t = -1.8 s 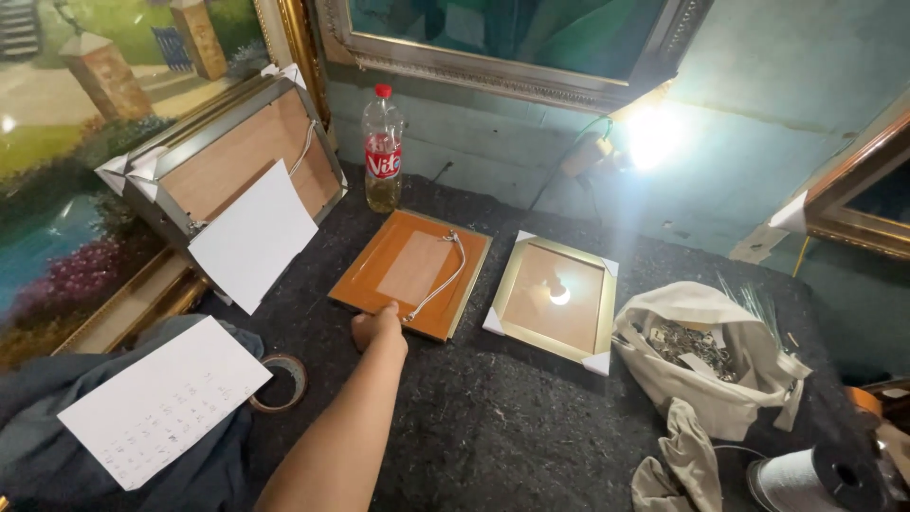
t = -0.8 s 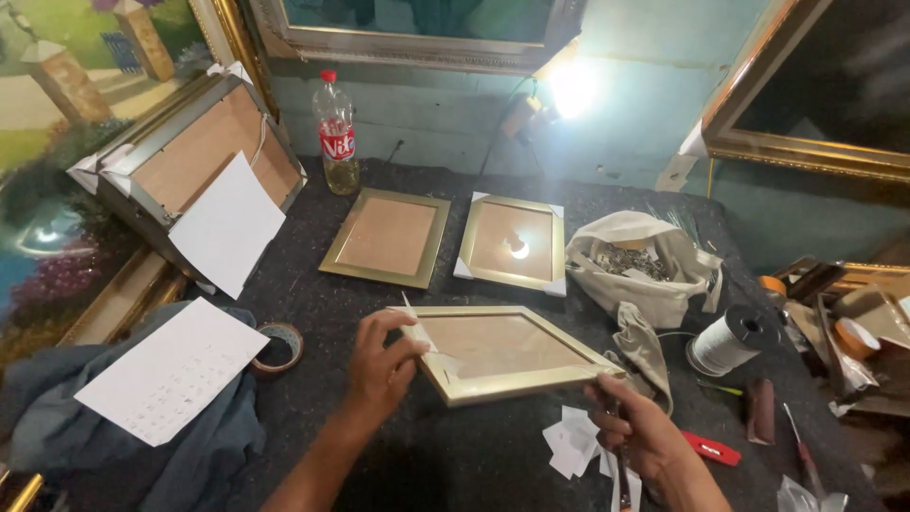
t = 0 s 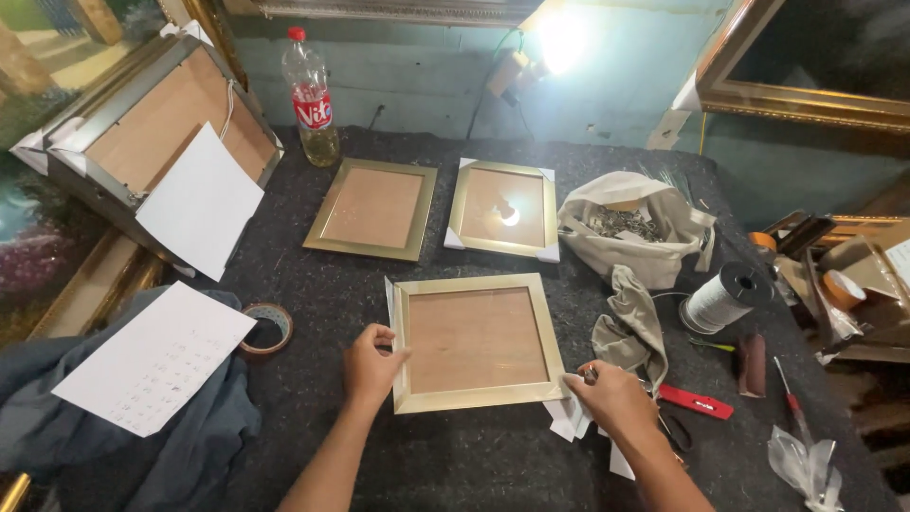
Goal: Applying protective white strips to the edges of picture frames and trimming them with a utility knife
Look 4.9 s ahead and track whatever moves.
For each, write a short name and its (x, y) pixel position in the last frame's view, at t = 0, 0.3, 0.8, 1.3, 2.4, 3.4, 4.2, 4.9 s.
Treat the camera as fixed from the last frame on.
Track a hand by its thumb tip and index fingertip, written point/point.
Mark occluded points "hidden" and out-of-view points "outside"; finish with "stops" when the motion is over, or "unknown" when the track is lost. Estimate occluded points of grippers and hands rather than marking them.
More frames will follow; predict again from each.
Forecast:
metal stapler with orange tips: (591, 375) (586, 362) (536, 341) (539, 275) (598, 354) (572, 376) (579, 408) (592, 387)
translucent plastic film strips: (394, 327) (412, 344) (458, 351) (432, 385) (492, 377) (542, 375) (585, 327) (569, 342)
left hand: (408, 350)/(394, 340) (429, 352)/(424, 340) (469, 346)/(476, 350) (446, 362)/(443, 374) (511, 357)/(517, 373) (563, 358)/(552, 379) (561, 368)/(540, 357) (559, 331)/(563, 350)
right hand: (569, 376)/(580, 377) (559, 374)/(565, 366) (513, 351)/(508, 351) (536, 278)/(533, 272) (569, 358)/(566, 350) (547, 368)/(552, 382) (571, 329)/(566, 329) (567, 363)/(557, 360)

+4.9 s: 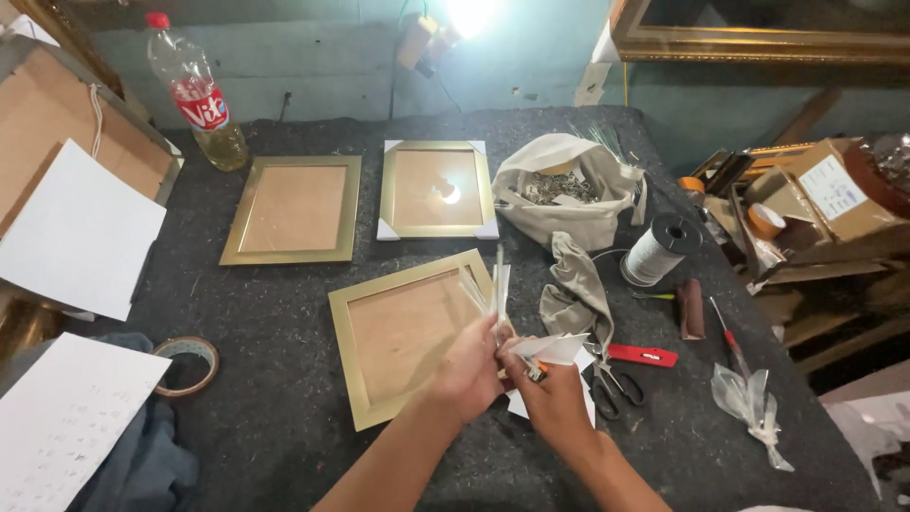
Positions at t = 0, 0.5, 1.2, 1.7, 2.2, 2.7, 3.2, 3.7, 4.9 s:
metal stapler with orange tips: (536, 371) (523, 340) (520, 384) (549, 382) (565, 354) (532, 391) (556, 381) (566, 389) (802, 418)
translucent plastic film strips: (509, 327) (518, 300) (518, 301) (527, 322) (526, 321) (503, 350) (525, 338) (536, 341) (727, 394)
left hand: (500, 315)/(505, 336) (500, 329)/(501, 342) (501, 313)/(517, 300) (531, 324)/(533, 318) (513, 317)/(514, 310) (494, 325)/(498, 311) (498, 329)/(503, 315) (518, 333)/(525, 327) (627, 366)/(627, 343)
right hand: (508, 351)/(499, 349) (503, 330)/(500, 321) (513, 286)/(515, 312) (534, 292)/(537, 316) (518, 324)/(528, 313) (509, 333)/(504, 325) (508, 331)/(500, 314) (524, 334)/(513, 320) (765, 395)/(790, 390)

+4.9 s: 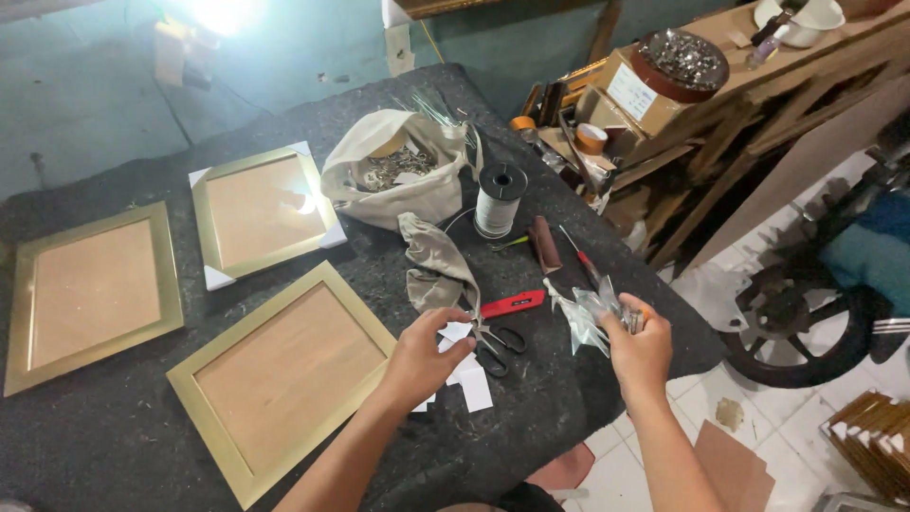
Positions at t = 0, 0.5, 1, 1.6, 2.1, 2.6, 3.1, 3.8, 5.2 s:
gold picture frame: (289, 377) (289, 377) (263, 364) (184, 386) (173, 370) (174, 363) (174, 365) (178, 359) (185, 461)
metal stapler with orange tips: (633, 321) (449, 353) (392, 342) (383, 322) (441, 304) (392, 312) (374, 293) (346, 342) (392, 374)
small white paper corner piece: hidden hidden hidden hidden hidden (327, 287) (298, 287) (297, 286) (325, 425)
left hand: (471, 341)/(468, 317) (271, 353)/(241, 342) (87, 412)/(97, 415) (315, 310)/(286, 317) (284, 301)/(283, 287) (232, 263)/(275, 276) (278, 294)/(282, 276) (291, 290)/(284, 278) (305, 433)/(323, 410)
right hand: (600, 314)/(620, 300) (401, 313)/(398, 305) (339, 312)/(342, 305) (362, 337)/(360, 317) (432, 311)/(424, 302) (359, 278)/(346, 275) (334, 289)/(334, 276) (325, 331)/(320, 294) (376, 351)/(396, 373)

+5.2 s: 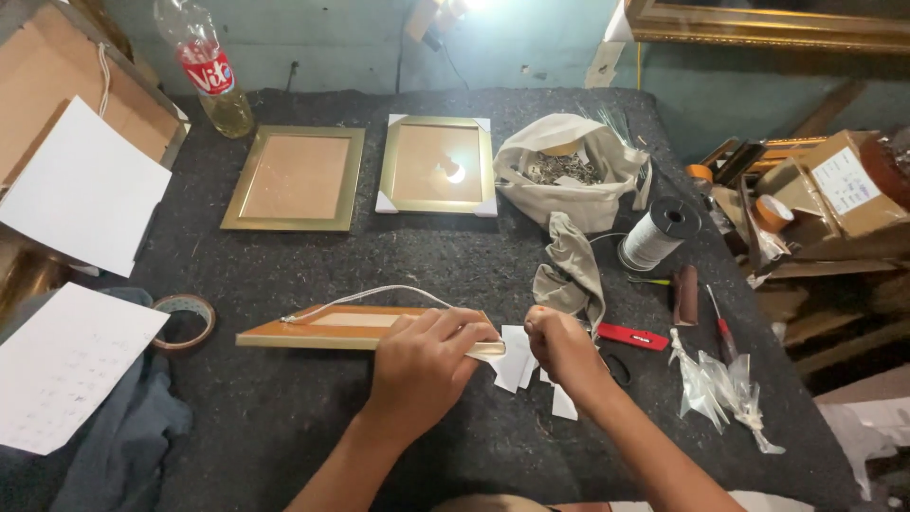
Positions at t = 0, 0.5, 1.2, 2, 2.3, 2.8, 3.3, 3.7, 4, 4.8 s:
gold picture frame: (363, 327) (363, 345) (355, 326) (363, 285) (362, 269) (367, 274) (357, 318) (357, 326) (359, 328) (359, 287)
metal stapler with orange tips: (540, 338) (496, 348) (535, 323) (538, 292) (557, 293) (515, 293) (545, 370) (500, 329) (493, 334) (543, 309)
small white paper corner piece: (486, 350) (485, 375) (478, 345) (483, 290) (484, 268) (483, 272) (481, 339) (480, 357) (482, 359) (486, 292)
left hand: (467, 349)/(491, 337) (472, 371)/(486, 360) (473, 346)/(483, 330) (482, 303)/(482, 285) (483, 277)/(482, 258) (483, 282)/(495, 253) (469, 332)/(485, 325) (467, 354)/(480, 341) (463, 359)/(479, 343) (476, 297)/(471, 296)
right hand: (535, 313)/(544, 340) (504, 381)/(490, 335) (530, 314)/(523, 330) (520, 286)/(521, 283) (521, 283)/(532, 274) (493, 286)/(496, 265) (521, 304)/(525, 328) (498, 366)/(491, 319) (498, 362)/(490, 321) (532, 277)/(528, 296)

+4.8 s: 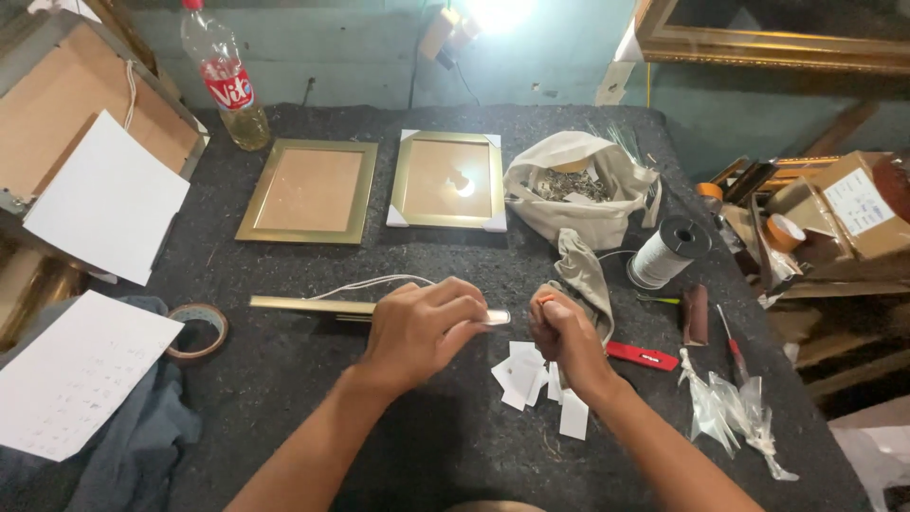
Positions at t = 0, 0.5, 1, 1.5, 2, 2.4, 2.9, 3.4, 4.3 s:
gold picture frame: (370, 310) (374, 281) (378, 278) (374, 293) (371, 328) (370, 334) (366, 337) (373, 307) (431, 254)
metal stapler with orange tips: (552, 334) (557, 304) (534, 261) (518, 302) (565, 355) (502, 330) (484, 344) (502, 314) (525, 369)
small white paper corner piece: (495, 317) (490, 282) (490, 271) (495, 289) (489, 341) (491, 357) (485, 365) (480, 321) hidden
left hand: (485, 322)/(480, 321) (479, 278)/(471, 278) (486, 265)/(479, 262) (488, 287)/(486, 265) (485, 345)/(479, 322) (493, 366)/(475, 341) (487, 375)/(469, 354) (435, 325)/(419, 303) (472, 248)/(439, 217)
right hand: (540, 301)/(536, 321) (504, 271)/(502, 274) (503, 256)/(509, 272) (496, 297)/(493, 279) (531, 288)/(517, 305) (500, 376)/(487, 322) (491, 375)/(473, 336) (482, 329)/(477, 312) (513, 405)/(517, 369)

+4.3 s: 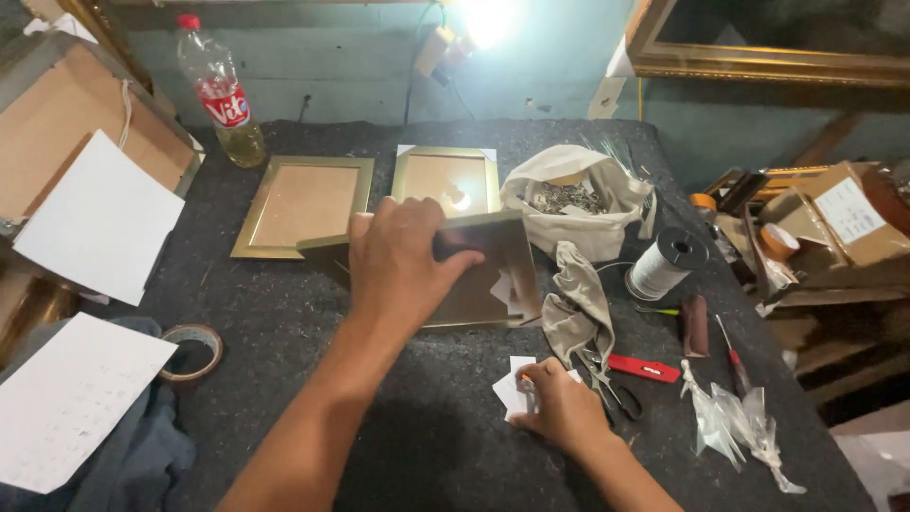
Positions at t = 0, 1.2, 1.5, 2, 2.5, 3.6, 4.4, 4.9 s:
gold picture frame: (434, 273) (426, 287) (428, 285) (425, 285) (412, 301) (414, 399) (405, 386) (418, 319)
metal stapler with orange tips: (529, 387) (545, 320) (560, 312) (532, 310) (556, 305) (548, 389) (547, 386) (592, 343)
small white paper corner piece: (523, 373) (521, 256) (523, 254) (521, 249) (527, 297) (530, 432) (516, 423) (527, 332)
left hand: (474, 267)/(441, 237) (523, 271)/(510, 242) (526, 263)/(512, 239) (529, 259)/(506, 244) (529, 298)/(538, 282) (520, 432)/(524, 416) (512, 418)/(520, 406) (522, 331)/(512, 328)
right hand: (517, 424)/(520, 387) (543, 268)/(550, 274) (551, 274)/(557, 273) (516, 303)/(546, 259) (534, 310)/(532, 300) (547, 432)/(531, 366) (543, 413)/(524, 387) (553, 314)/(544, 313)

